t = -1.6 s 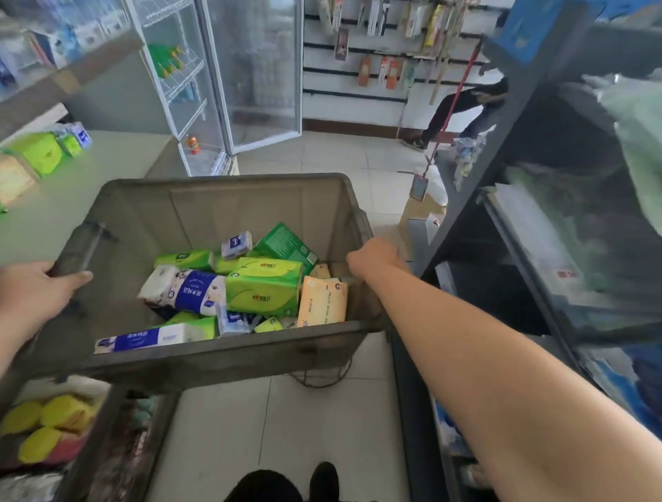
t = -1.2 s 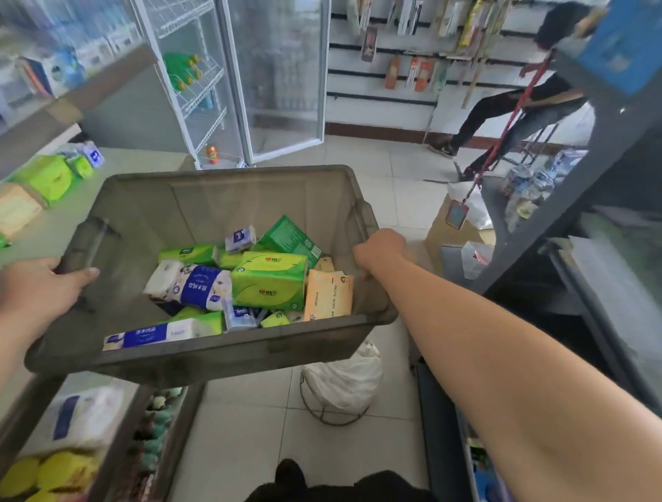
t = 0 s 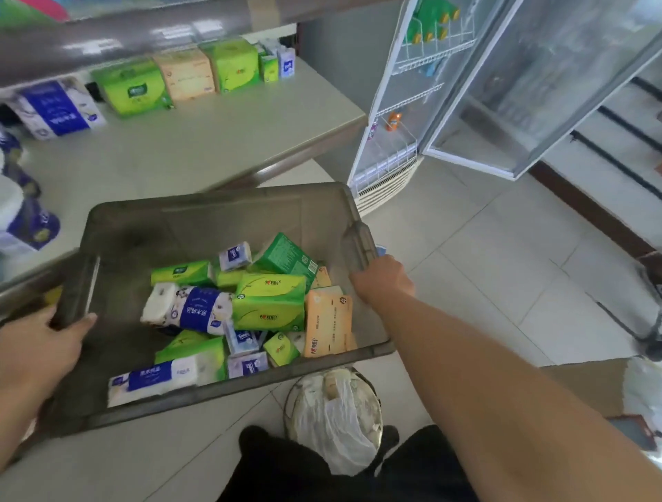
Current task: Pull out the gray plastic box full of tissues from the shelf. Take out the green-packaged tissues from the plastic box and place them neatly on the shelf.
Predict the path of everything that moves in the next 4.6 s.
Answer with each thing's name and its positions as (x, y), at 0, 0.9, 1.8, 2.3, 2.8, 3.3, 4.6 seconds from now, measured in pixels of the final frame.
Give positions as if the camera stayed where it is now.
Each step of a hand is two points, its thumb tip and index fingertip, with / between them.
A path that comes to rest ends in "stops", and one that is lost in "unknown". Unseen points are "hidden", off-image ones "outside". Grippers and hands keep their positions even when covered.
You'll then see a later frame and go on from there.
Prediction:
gray plastic box: (222, 305) (284, 312) (270, 328) stops
green tissue pack: (269, 302) (269, 302) (269, 302) (269, 302) (280, 321) (266, 296) (238, 194)
left hand: (94, 316)/(80, 326) (215, 370)/(210, 381) (219, 364)/(212, 369) (254, 335)/(240, 330) (267, 316)/(263, 324) (257, 296)/(249, 301) (225, 205)/(206, 191)
right hand: (361, 271)/(371, 274) (343, 264)/(351, 258) (321, 295)/(326, 288) (293, 302)/(295, 289) (290, 311)/(292, 308) (275, 284)/(281, 278) (258, 199)/(263, 193)

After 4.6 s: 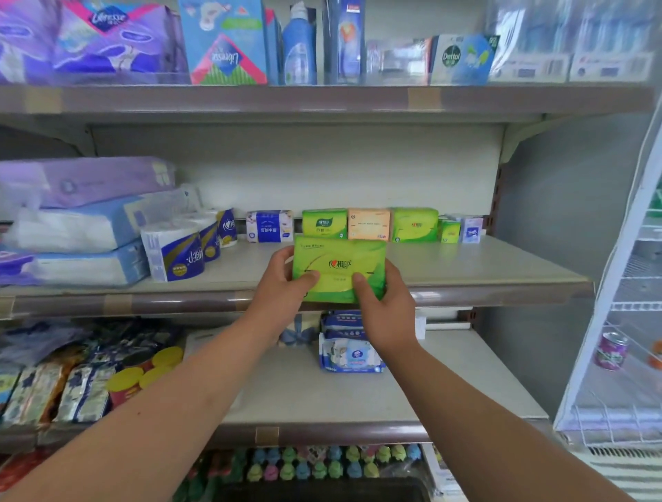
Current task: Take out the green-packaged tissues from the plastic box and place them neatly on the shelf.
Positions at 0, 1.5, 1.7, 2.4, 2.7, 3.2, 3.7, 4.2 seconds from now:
green tissue pack: (339, 269) (422, 220) (421, 232) (426, 232) (425, 224) stops
left hand: (316, 270)/(304, 247) (416, 223)/(408, 204) (414, 232)/(405, 214) (423, 230)/(409, 205) (409, 270)/(414, 249) outside outside outside
right hand: (359, 275)/(364, 262) (439, 250)/(439, 262) (439, 250)/(438, 262) (441, 250)/(440, 263) (440, 254)/(440, 258) outside outside outside

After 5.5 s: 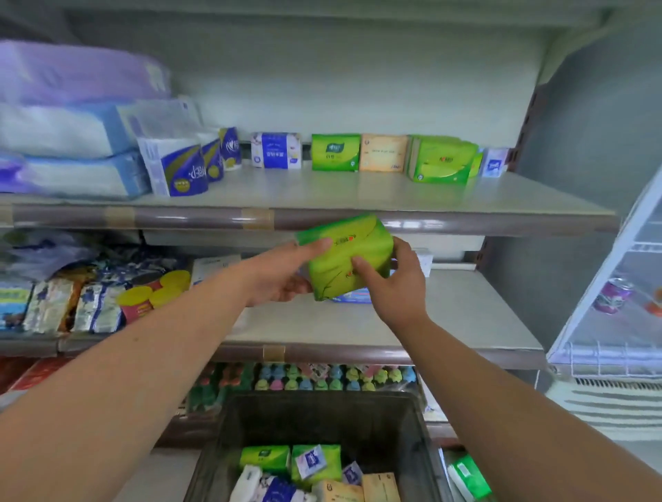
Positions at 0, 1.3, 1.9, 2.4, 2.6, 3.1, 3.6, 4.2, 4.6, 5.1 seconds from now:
green tissue pack: (346, 256) (470, 149) (462, 163) stops
orange tissue pack: outside outside outside outside outside outside outside (360, 436) (320, 271) (338, 198)
left hand: (334, 240)/(327, 262) (455, 157)/(442, 128) (448, 169)/(427, 142) (439, 192)/(440, 167) (414, 260)/(418, 243) (347, 474)/(344, 450) outside (364, 418)/(366, 401) (303, 255)/(295, 250) (320, 198)/(302, 166)
right hand: (356, 258)/(375, 243) (463, 193)/(461, 203) (465, 192)/(461, 208) (466, 192)/(468, 197) (423, 262)/(425, 257) (368, 471)/(375, 453) outside/(397, 497) (365, 413)/(371, 411) (337, 249)/(337, 260) (362, 181)/(367, 182)

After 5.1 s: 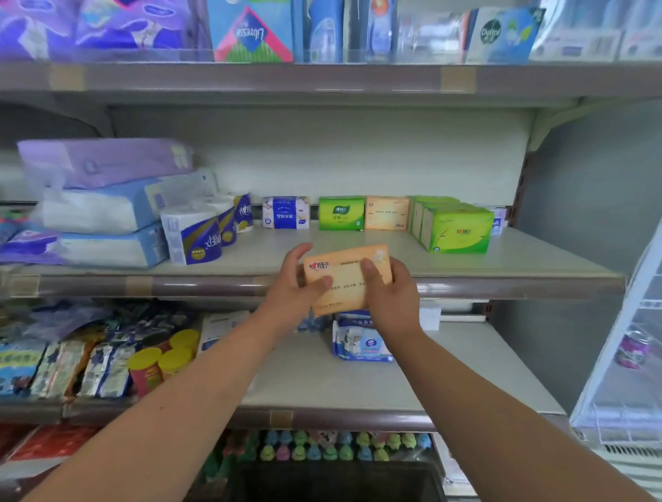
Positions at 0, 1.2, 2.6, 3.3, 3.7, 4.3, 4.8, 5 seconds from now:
orange tissue pack: (348, 279) (389, 217) hidden hidden hidden hidden (390, 210) (390, 210)
orange tissue pack: outside outside outside outside outside outside (337, 393) (343, 304)
left hand: (330, 276)/(313, 244) (380, 220)/(372, 200) (337, 444)/(339, 431) outside outside outside (318, 391)/(315, 368) (319, 309)/(318, 286)
right hand: (369, 259)/(374, 258) (396, 256)/(394, 254) (359, 428)/(360, 417) outside outside outside (358, 383)/(349, 403) (364, 295)/(357, 314)

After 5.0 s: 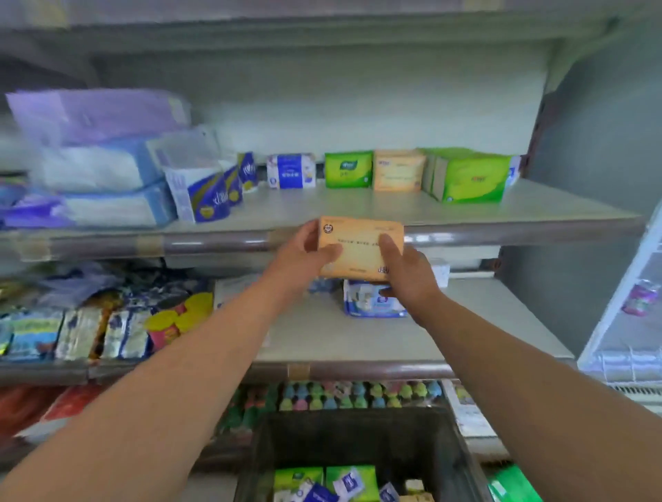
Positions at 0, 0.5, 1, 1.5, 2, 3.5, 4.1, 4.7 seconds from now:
orange tissue pack: (360, 248) (405, 163) (402, 165) (405, 174) stops
orange tissue pack: (416, 498) hidden hidden hidden hidden (422, 499) (420, 469) (373, 312)
left hand: (336, 253)/(333, 232) (387, 166)/(380, 140) (388, 166)/(381, 147) (396, 174)/(382, 155) (398, 188)/(403, 166) (421, 501)/(398, 485) (419, 465)/(399, 454) (361, 317)/(351, 303)
right hand: (381, 238)/(374, 258) (438, 174)/(439, 185) (429, 204)/(432, 215) (428, 206)/(431, 216) (430, 217)/(431, 213) outside (419, 495)/outside (386, 313)/(391, 310)

